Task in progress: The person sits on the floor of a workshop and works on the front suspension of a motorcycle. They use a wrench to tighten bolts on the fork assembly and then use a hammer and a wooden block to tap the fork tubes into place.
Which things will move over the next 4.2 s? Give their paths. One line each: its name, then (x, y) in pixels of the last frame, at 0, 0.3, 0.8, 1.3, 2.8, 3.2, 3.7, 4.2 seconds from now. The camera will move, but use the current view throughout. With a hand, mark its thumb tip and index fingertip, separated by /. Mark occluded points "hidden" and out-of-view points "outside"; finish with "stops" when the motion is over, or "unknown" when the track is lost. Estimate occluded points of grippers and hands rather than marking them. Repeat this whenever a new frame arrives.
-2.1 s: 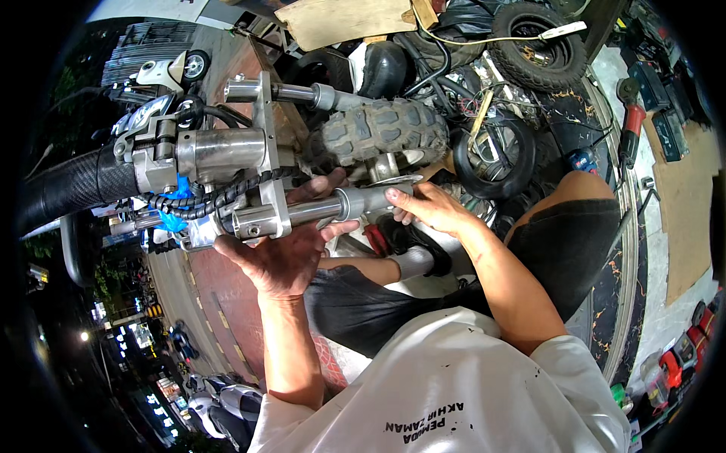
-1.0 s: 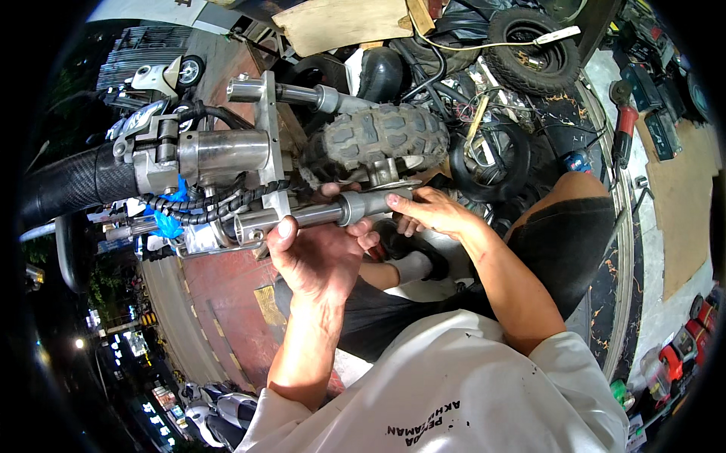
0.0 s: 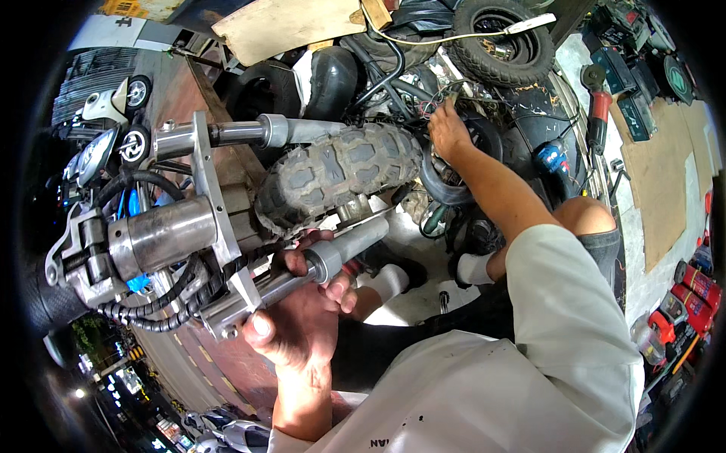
silver fork leg: (309, 266) (303, 275) (300, 282) (301, 281) (299, 272) (296, 255) (299, 257) (299, 249)
ball-peen hammer with wooden handle: (447, 122) (453, 153) (448, 287) (426, 298) (413, 290) (444, 273) hidden hidden
left hand: (256, 326)/(300, 265) (256, 316)/(299, 263) (251, 282)/(301, 253) (257, 273)/(301, 255) (276, 268)/(306, 248) (309, 251)/(341, 235) (317, 274)/(331, 251) (322, 291)/(336, 257)
right hand: (437, 137)/(437, 122) (452, 160)/(456, 152) (460, 209)/(452, 232) (429, 225)/(424, 245) (420, 236)/(426, 250) (444, 262)/(441, 258) (438, 266)/(431, 252) (441, 231)/(447, 226)

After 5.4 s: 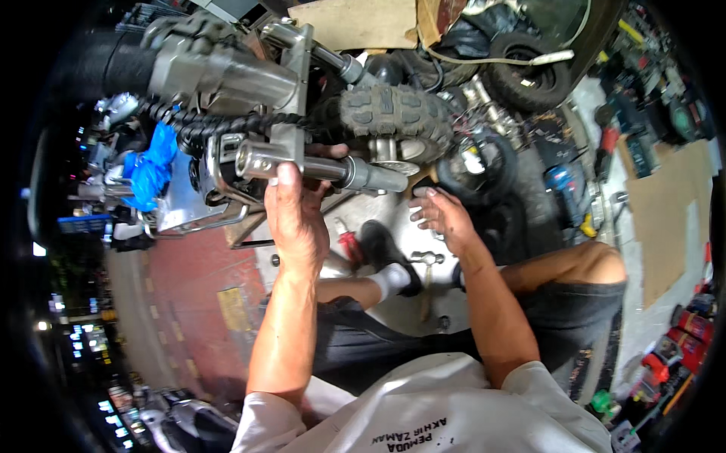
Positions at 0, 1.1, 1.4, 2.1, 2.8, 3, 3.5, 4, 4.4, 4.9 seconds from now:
silver fork leg: (331, 170) (343, 180) (345, 180) (339, 182) (337, 193) (355, 187) (359, 185) (359, 173) (333, 166) (342, 152)
knobby front wheel with brake disc: (388, 122) (388, 122) (388, 122) (388, 122) (410, 124) (401, 122) stops
left hand: (274, 169)/(316, 146) (246, 148)/(285, 133) (276, 136)/(297, 133) (253, 151)/(279, 130) (247, 144)/(274, 138) (264, 131)/(289, 122) (246, 138)/(292, 121) (269, 163)/(296, 137) (275, 149)/(301, 139) (308, 116)/(341, 129)
right hand: (431, 190)/(418, 195) (394, 178)/(372, 194) (393, 179)/(374, 203) (431, 183)/(423, 186) (461, 140)/(448, 140) (453, 144)/(442, 145) (452, 141)/(440, 142) (475, 134)/(468, 130) (525, 153)/(520, 132) unknown

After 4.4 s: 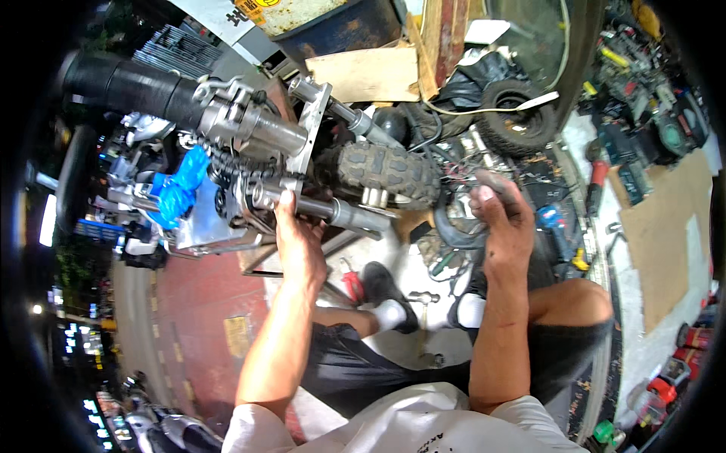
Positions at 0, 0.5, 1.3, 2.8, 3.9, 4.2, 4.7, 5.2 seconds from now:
silver fork leg: (329, 211) (340, 195) (349, 197) (332, 193) (368, 212) (341, 201) (343, 211) (343, 211)
left hand: (283, 195)/(305, 188) (310, 169)/(337, 180) (314, 160)/(334, 157) (338, 178)/(347, 186) (364, 200)/(367, 201) (306, 207)/(328, 205) (287, 232)/(303, 247) (574, 131)/(570, 163)
right hand: (483, 193)/(479, 176) (629, 286)/(644, 215) (628, 361)/(628, 331) (512, 254)/(524, 238) (498, 181)/(510, 180) (452, 182)/(463, 173) (554, 297)/(558, 299) unknown

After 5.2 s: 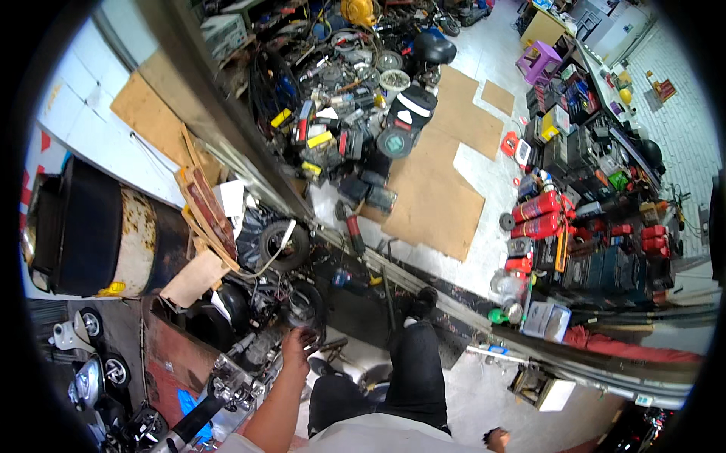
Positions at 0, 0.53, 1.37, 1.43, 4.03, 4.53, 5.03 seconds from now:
large silver hex key: hidden hidden hidden hidden (302, 55) (351, 53) (421, 58)
left hand: (300, 326)/(307, 330) (328, 264)/(327, 275) (297, 70)/(285, 86) (281, 39)/(268, 52) unknown
right hand: (498, 425)/(493, 429) (546, 266)/(535, 272) (509, 117)/(508, 128) (496, 100)/(495, 112) (311, 54)/(312, 56) (362, 23)/(364, 28) (428, 58)/(430, 65)

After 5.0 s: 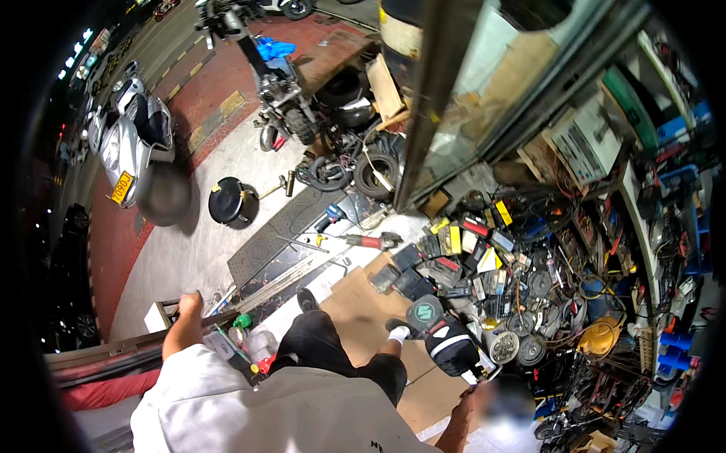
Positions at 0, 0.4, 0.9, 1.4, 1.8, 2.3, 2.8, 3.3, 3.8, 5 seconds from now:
silver fork leg: hidden (286, 123) (286, 123) (286, 123) (286, 123) (286, 123) (286, 123) (289, 117) (297, 110) (280, 121)
large silver hex key: (490, 376) (410, 290) (368, 242) (338, 127) (300, 164) (282, 158) (309, 130) (276, 100) (291, 102) (276, 107)
left hand: (203, 292)/(199, 297) (213, 268)/(216, 279) (190, 233)/(194, 240) (164, 90)/(161, 93) (211, 103)/(211, 107) (249, 108)/(247, 113) (275, 145)/(277, 142) (280, 111)/(291, 111) (286, 111)/(296, 118) (280, 125)/(283, 122)
right hand: (484, 384)/(479, 382) (405, 302)/(411, 303) (366, 249)/(373, 251) (336, 133)/(342, 133) (296, 168)/(299, 173) (275, 165)/(276, 168) (304, 139)/(307, 138) (274, 103)/(282, 106) (291, 99)/(297, 99) (278, 103)/(282, 104)

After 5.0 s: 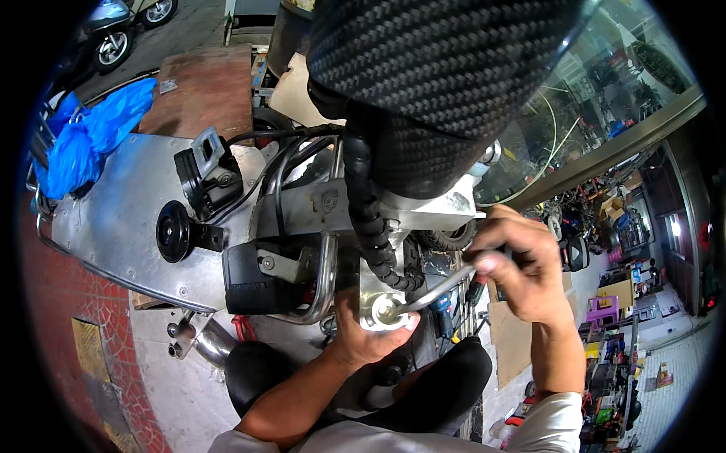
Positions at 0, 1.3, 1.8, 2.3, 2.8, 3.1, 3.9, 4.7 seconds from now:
silver fork leg: (387, 314) (486, 283) hidden hidden hidden hidden hidden hidden
large silver hex key: (440, 289) (547, 426) (546, 429) (608, 341) (613, 292) (595, 214) hidden hidden
left hand: (412, 319)/(396, 306) (502, 289)/(481, 313) (619, 275)/(605, 284) (609, 245)/(600, 250) (601, 116)/(596, 106) (583, 84)/(578, 78) (589, 86)/(586, 83) (584, 86)/(580, 78)
right hand: (474, 264)/(479, 255) (545, 431)/(536, 438) (542, 433)/(542, 436) (605, 350)/(605, 350) (618, 298)/(614, 298) (601, 220)/(601, 225) (521, 139)/(518, 139) (600, 214)/(600, 213)

